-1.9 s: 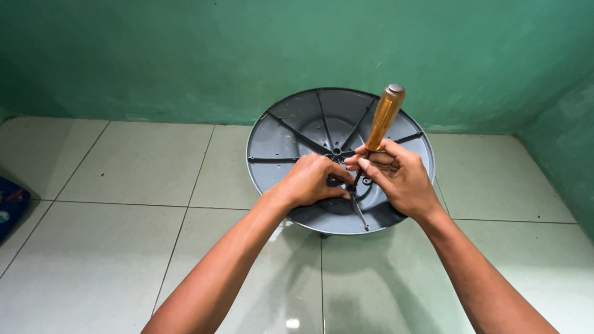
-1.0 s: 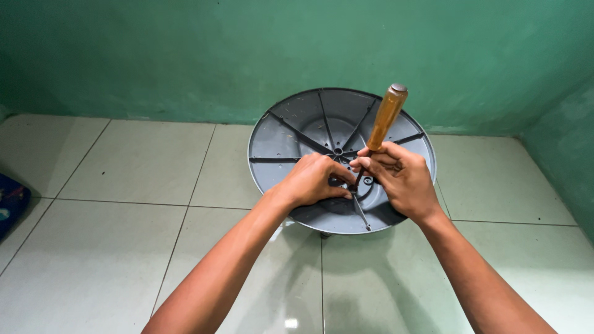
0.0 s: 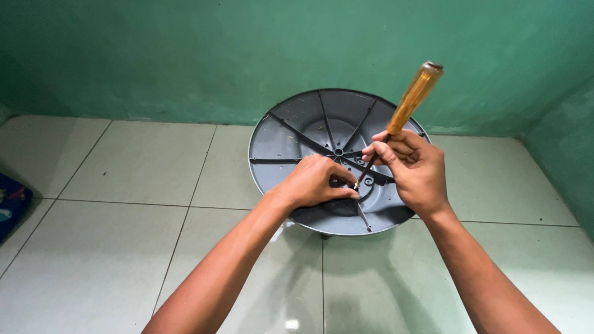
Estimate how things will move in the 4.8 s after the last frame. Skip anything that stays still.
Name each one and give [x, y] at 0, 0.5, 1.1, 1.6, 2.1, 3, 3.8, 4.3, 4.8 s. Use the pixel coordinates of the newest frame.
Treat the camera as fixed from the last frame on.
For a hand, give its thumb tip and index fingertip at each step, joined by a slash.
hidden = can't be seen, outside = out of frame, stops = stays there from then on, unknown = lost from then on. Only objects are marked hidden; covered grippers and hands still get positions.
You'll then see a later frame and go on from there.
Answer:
screwdriver with amber handle: [395, 125] [412, 121] [472, 146] [450, 158] [449, 155] [449, 155] [458, 153] [495, 161] [469, 204]
round gray fan base: [341, 157] [341, 157] [340, 158] [340, 155] [340, 156] [343, 154] [342, 145] [374, 127] [378, 160]
gray tapered fan pole: hidden hidden [326, 235] [326, 235] [326, 235] [328, 230] [322, 231] [240, 185] [223, 152]
left hand: [355, 198]/[354, 182] [356, 189]/[356, 182] [352, 188]/[357, 182] [351, 203]/[361, 192] [337, 156]/[341, 155] [338, 212]/[335, 195] [337, 214]/[329, 198] [248, 189]/[234, 163] [225, 171]/[229, 131]
right hand: [381, 145]/[376, 139] [393, 135]/[390, 133] [438, 145]/[453, 158] [424, 162]/[437, 165] [424, 165]/[437, 163] [426, 165]/[438, 163] [436, 158]/[442, 156] [469, 164]/[478, 167] [447, 208]/[457, 211]

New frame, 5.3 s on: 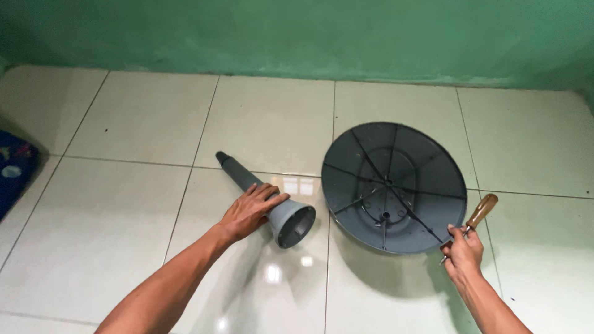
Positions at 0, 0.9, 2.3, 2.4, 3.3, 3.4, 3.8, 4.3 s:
screwdriver with amber handle: [470, 225] [510, 319] outside outside outside outside stops
round gray fan base: [392, 186] [360, 273] outside outside outside stops
gray tapered fan pole: [263, 196] outside outside outside outside stops
left hand: [267, 218]/[288, 195] outside outside outside outside outside outside unknown
right hand: [450, 228]/[459, 231] [452, 230]/[462, 227] outside outside [379, 313]/[377, 302] [384, 319]/[380, 302] outside unknown

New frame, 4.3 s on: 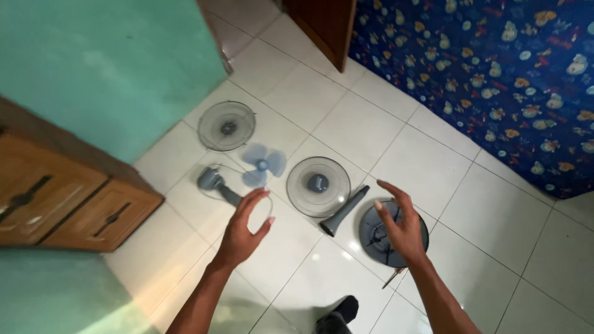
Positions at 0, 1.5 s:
left hand: [273, 220]/[268, 192] [351, 260]/[346, 221]
right hand: [378, 206]/[384, 185] [541, 273]/[553, 231]

